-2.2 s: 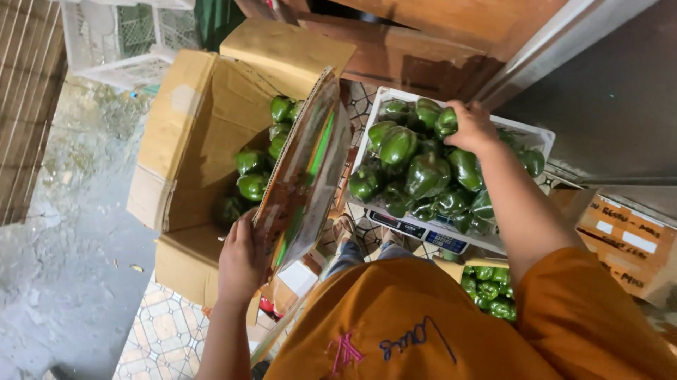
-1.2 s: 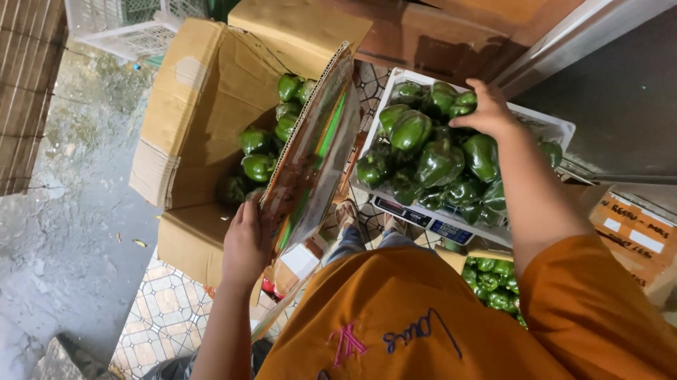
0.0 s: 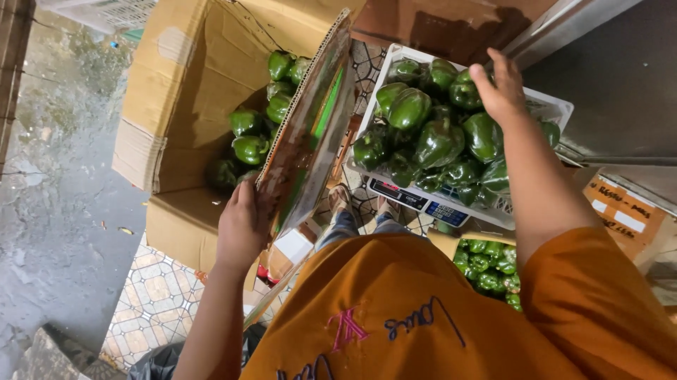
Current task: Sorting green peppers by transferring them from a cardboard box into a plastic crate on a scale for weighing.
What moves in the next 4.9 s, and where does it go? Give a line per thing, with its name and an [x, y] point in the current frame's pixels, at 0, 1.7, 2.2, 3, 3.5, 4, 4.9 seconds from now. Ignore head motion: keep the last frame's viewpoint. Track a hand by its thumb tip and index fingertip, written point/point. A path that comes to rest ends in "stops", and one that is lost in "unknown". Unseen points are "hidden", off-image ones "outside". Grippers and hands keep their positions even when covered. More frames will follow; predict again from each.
cardboard box flap with orange tape: [307, 125] [350, 111] [320, 143] [328, 130] [346, 144] [345, 161] [342, 161]
green bell pepper: hidden [305, 74] [253, 100] [520, 219] [483, 206] [560, 88] [540, 89]
left hand: [265, 200]/[259, 192] [307, 58]/[304, 62] [219, 92]/[253, 93] [323, 223]/[317, 193] [335, 239]/[328, 200] [320, 270]/[302, 236] [307, 286]/[290, 259]
right hand: [475, 66]/[489, 48] [302, 147]/[315, 148] [296, 152]/[279, 126] [511, 228]/[514, 213] [464, 217]/[499, 190] [535, 104]/[573, 74] [572, 54]/[564, 56]

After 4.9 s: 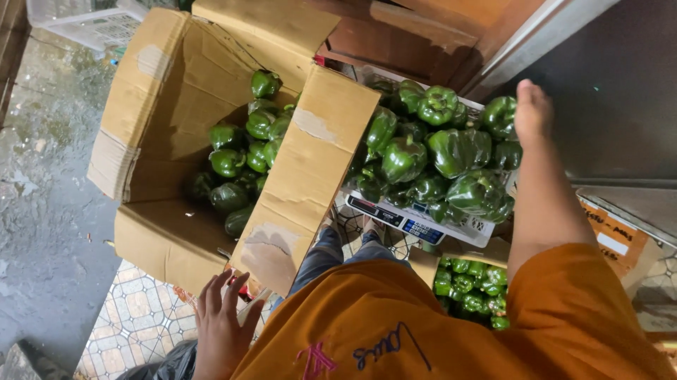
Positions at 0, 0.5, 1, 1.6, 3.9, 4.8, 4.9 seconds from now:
cardboard box flap with orange tape: [305, 179] [310, 170] [263, 161] [269, 146] [327, 145] [243, 142] [243, 142]
green bell pepper: hidden hidden hidden hidden [250, 61] [205, 157] [217, 159]
left hand: [262, 304]/[246, 277] [305, 266]/[283, 231] [203, 264]/[194, 234] [212, 267]/[216, 234] [257, 70]/[260, 65] [170, 149]/[244, 163] [180, 150]/[249, 162]
right hand: [528, 84]/[524, 86] [593, 114]/[582, 107] [597, 132]/[597, 131] [305, 165]/[298, 151] [314, 198]/[321, 182] [222, 150]/[227, 107] [241, 146]/[243, 110]

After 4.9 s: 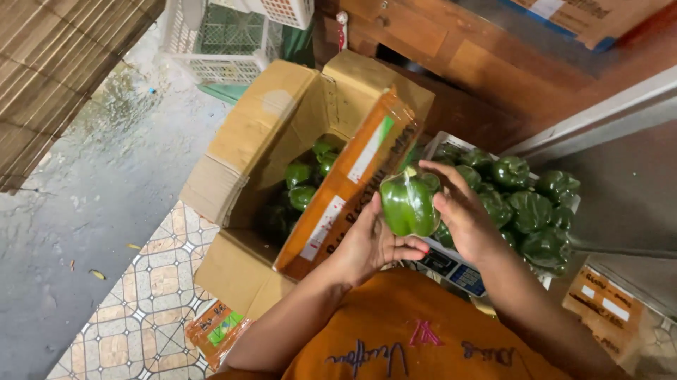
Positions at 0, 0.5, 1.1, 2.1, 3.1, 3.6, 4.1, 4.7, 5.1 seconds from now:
cardboard box flap with orange tape: [347, 185] [347, 185] [347, 185] [347, 185] [347, 185] [353, 186] [394, 181] [395, 180] [385, 189]
green bell pepper: [410, 203] [440, 216] [418, 230] [452, 230] [442, 142] [452, 146] stops
green bell pepper: hidden hidden hidden hidden hidden hidden [352, 177] [355, 177] [347, 162]
left hand: [375, 191]/[424, 208] [435, 256]/[381, 175] [412, 253]/[395, 194] [425, 231]/[425, 208] [295, 327]/[289, 315] [308, 253]/[288, 233] [354, 248]/[353, 266] [375, 190]/[383, 181] [315, 149]/[354, 157]
right hand: [440, 194]/[424, 164] [451, 258]/[450, 182] [424, 267]/[430, 201] [443, 265]/[477, 215] [448, 157]/[446, 131] [459, 128]/[463, 105] [381, 231]/[356, 230] [383, 235]/[377, 237] [390, 242]/[372, 238]

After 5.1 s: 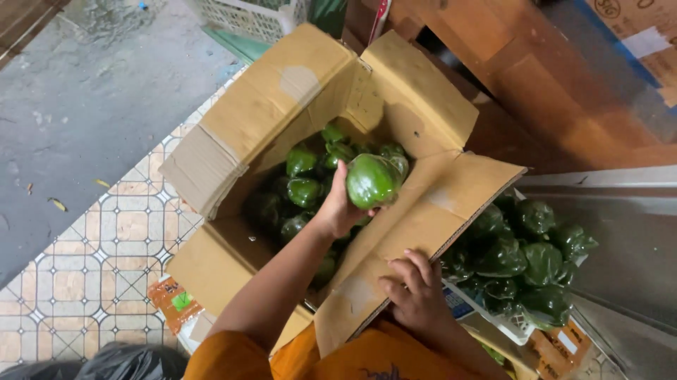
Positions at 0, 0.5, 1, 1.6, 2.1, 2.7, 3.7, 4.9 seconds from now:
cardboard box flap with orange tape: [418, 241] [426, 270] [426, 270] [426, 270] [409, 254] [411, 247] [386, 209] [441, 226]
green bell pepper: [372, 180] [395, 235] [482, 284] [463, 313] [539, 230] [521, 220] [530, 225] [530, 225]
left hand: [340, 159]/[381, 176] [400, 278]/[390, 201] [460, 346]/[442, 242] [431, 346]/[441, 291] [349, 278]/[343, 249] [337, 303]/[333, 273] [307, 243]/[293, 228] [402, 170]/[409, 166]
right hand: [402, 289]/[384, 282] [419, 297]/[415, 271] [469, 334]/[518, 253] [466, 340]/[471, 280] [522, 247]/[562, 218] [510, 243]/[536, 206] [567, 239]/[618, 224] [422, 286]/[421, 262]

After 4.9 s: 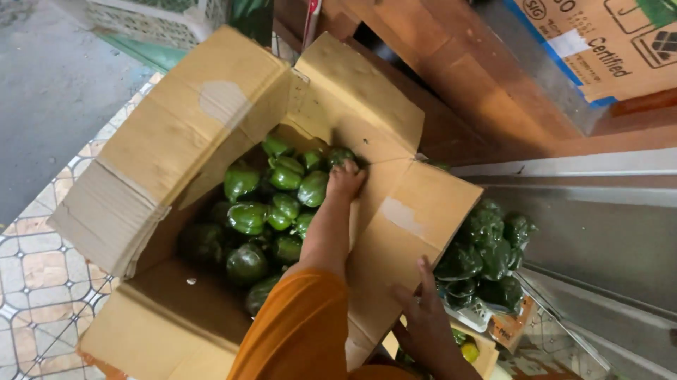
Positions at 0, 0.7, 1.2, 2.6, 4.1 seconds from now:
cardboard box flap with orange tape: [407, 253] [431, 329] [431, 329] [420, 307] [404, 277]
green bell pepper: [343, 161] [424, 282] [468, 343] [586, 309] [544, 279]
left hand: [356, 176]/[362, 171] [433, 364]/[414, 253] [422, 329]/[448, 313] [392, 368]/[374, 315] [360, 379]/[356, 332]
right hand: [394, 312]/[390, 290] [452, 306]/[432, 265] [452, 375]/[491, 355] [572, 318]/[603, 303] [544, 288]/[566, 277]

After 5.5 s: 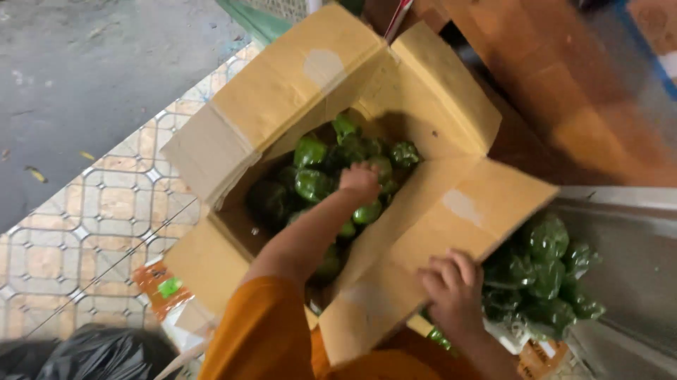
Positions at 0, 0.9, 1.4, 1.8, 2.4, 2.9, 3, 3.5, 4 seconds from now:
cardboard box flap with orange tape: [439, 253] hidden hidden [541, 338] stops
green bell pepper: [405, 155] [399, 146] [438, 206] [540, 365] outside outside outside [571, 358] [570, 366]
left hand: [381, 189]/[375, 173] [408, 158]/[382, 135] unknown

